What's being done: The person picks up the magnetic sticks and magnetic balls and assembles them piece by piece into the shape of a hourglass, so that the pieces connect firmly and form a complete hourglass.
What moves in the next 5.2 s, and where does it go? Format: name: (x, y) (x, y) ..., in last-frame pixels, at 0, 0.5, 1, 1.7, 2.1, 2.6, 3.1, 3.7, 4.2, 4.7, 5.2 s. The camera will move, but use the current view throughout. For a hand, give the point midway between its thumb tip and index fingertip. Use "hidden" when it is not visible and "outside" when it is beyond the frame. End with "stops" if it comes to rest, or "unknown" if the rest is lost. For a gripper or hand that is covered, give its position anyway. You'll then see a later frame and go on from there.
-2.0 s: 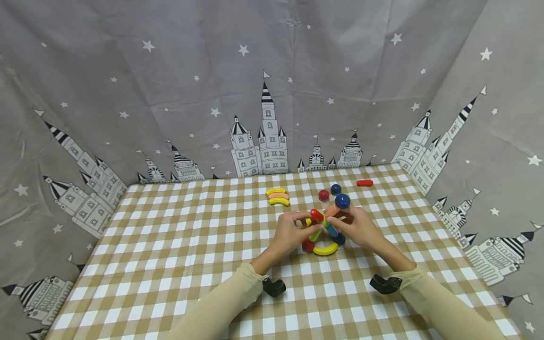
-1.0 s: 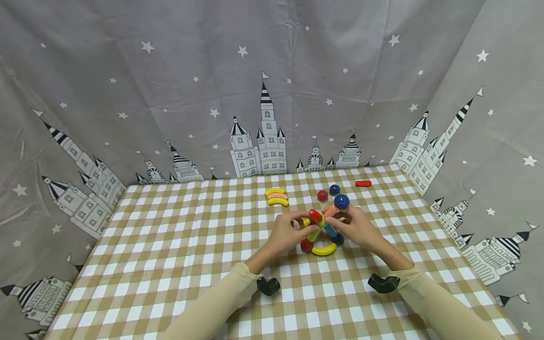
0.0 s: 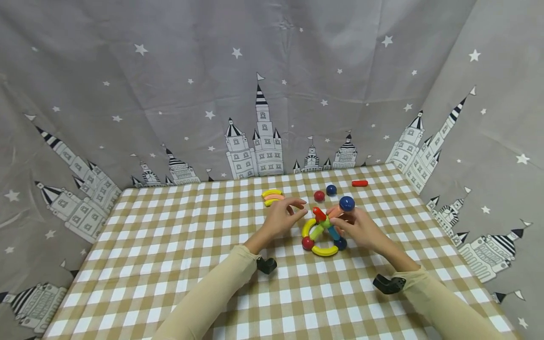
red magnetic ball: (319, 195) (319, 195) (320, 195) (320, 196) (313, 194) (306, 200) (313, 204) (319, 206) (327, 205) (326, 205) (322, 205)
left hand: (296, 206) (308, 195) (311, 197) (310, 197) (303, 195) (295, 201) (303, 204) (310, 206) (317, 204) (316, 204) (312, 204)

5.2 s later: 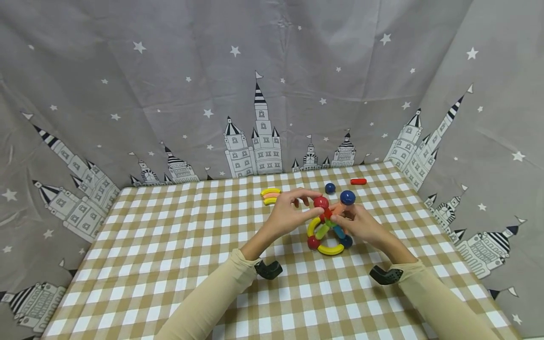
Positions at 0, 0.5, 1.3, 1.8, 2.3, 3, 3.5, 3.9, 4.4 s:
multicolored magnetic stick-and-ball structure: (330, 228) (331, 228) (339, 232) (339, 233) (339, 233) (339, 233) (339, 233) (340, 233) (332, 230)
red magnetic ball: (320, 203) (322, 205) (332, 210) (333, 210) (333, 210) (333, 209) (332, 209) (332, 211) (325, 209)
yellow curved magnetic stick: (270, 200) (270, 200) (270, 200) (270, 200) (276, 202) (277, 203) (278, 203) (280, 204) (300, 198)
left hand: (311, 202) (313, 204) (307, 211) (276, 204) (272, 202) (270, 203) (271, 202) (273, 203) (294, 194)
right hand: (319, 216) (323, 219) (331, 223) (329, 220) (331, 223) (328, 221) (326, 219) (329, 222) (324, 220)

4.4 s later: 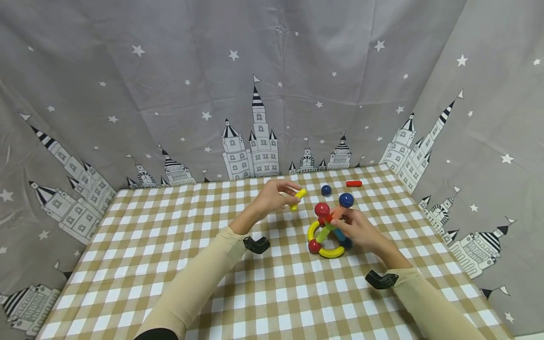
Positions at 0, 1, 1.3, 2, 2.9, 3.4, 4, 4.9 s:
multicolored magnetic stick-and-ball structure: (329, 230) (318, 229) stops
red magnetic ball: (322, 210) (308, 209) (308, 210) (307, 209) (306, 213) (306, 213) (303, 214) (301, 217)
right hand: (321, 221) (307, 219) (307, 219) (312, 212) (313, 204) (312, 204) (310, 215) (311, 220)

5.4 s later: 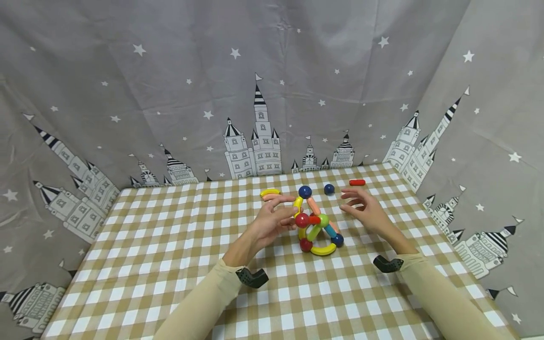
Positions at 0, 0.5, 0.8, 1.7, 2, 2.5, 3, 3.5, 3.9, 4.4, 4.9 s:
short red magnetic stick: (357, 182) (357, 182) (357, 183) (353, 187) (353, 187) (354, 185) (349, 192) (336, 200) (328, 206) (324, 209) (324, 209)
right hand: (330, 198) (342, 182) (343, 181) (341, 186) (341, 186) (343, 185) (338, 190) (327, 199) (318, 205) (314, 207) (314, 207)

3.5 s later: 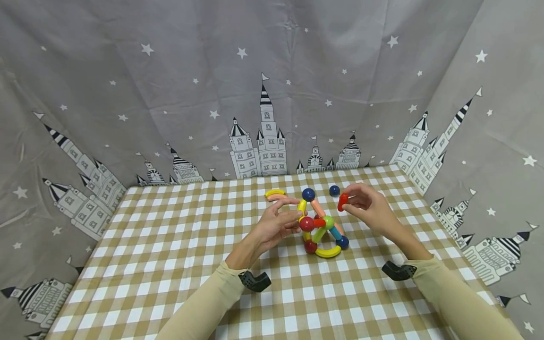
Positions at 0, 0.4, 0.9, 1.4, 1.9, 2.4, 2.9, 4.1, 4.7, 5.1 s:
short red magnetic stick: (343, 202) (334, 209) (330, 211) stops
right hand: (332, 200) (324, 207) (319, 209) (319, 209) (328, 202) (330, 192) (327, 188) stops

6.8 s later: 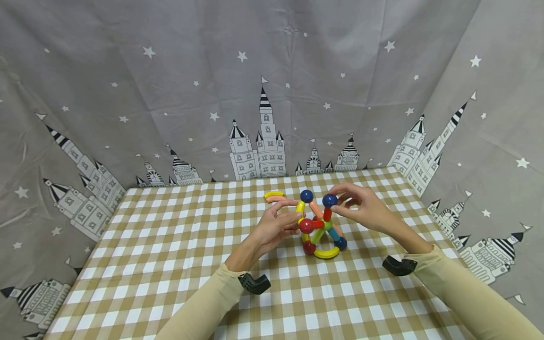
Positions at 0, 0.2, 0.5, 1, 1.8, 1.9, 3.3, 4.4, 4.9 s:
multicolored magnetic stick-and-ball structure: (322, 230) (322, 229) (323, 229) (322, 229) (322, 230) (322, 230) (272, 225) (262, 224) (262, 224)
red magnetic ball: (306, 226) (306, 226) (306, 226) (306, 227) (306, 226) (306, 226) (251, 222) (239, 222) (239, 223)
yellow curved magnetic stick: (300, 208) (300, 208) (301, 207) (300, 208) (300, 208) (301, 208) (248, 205) (235, 206) (236, 206)
short red magnetic stick: (327, 213) (327, 214) (328, 214) (327, 214) (327, 214) (328, 214) (274, 208) (262, 207) (262, 207)
dark blue magnetic ball: (330, 200) (330, 201) (330, 201) (330, 201) (330, 201) (330, 201) (272, 194) (260, 194) (260, 195)
left hand: (289, 208) (289, 207) (289, 208) (289, 208) (289, 208) (289, 208) (235, 205) (223, 205) (223, 205)
right hand: (320, 202) (319, 202) (322, 201) (326, 224) (324, 235) (324, 235) (275, 229) (269, 206) (263, 196)

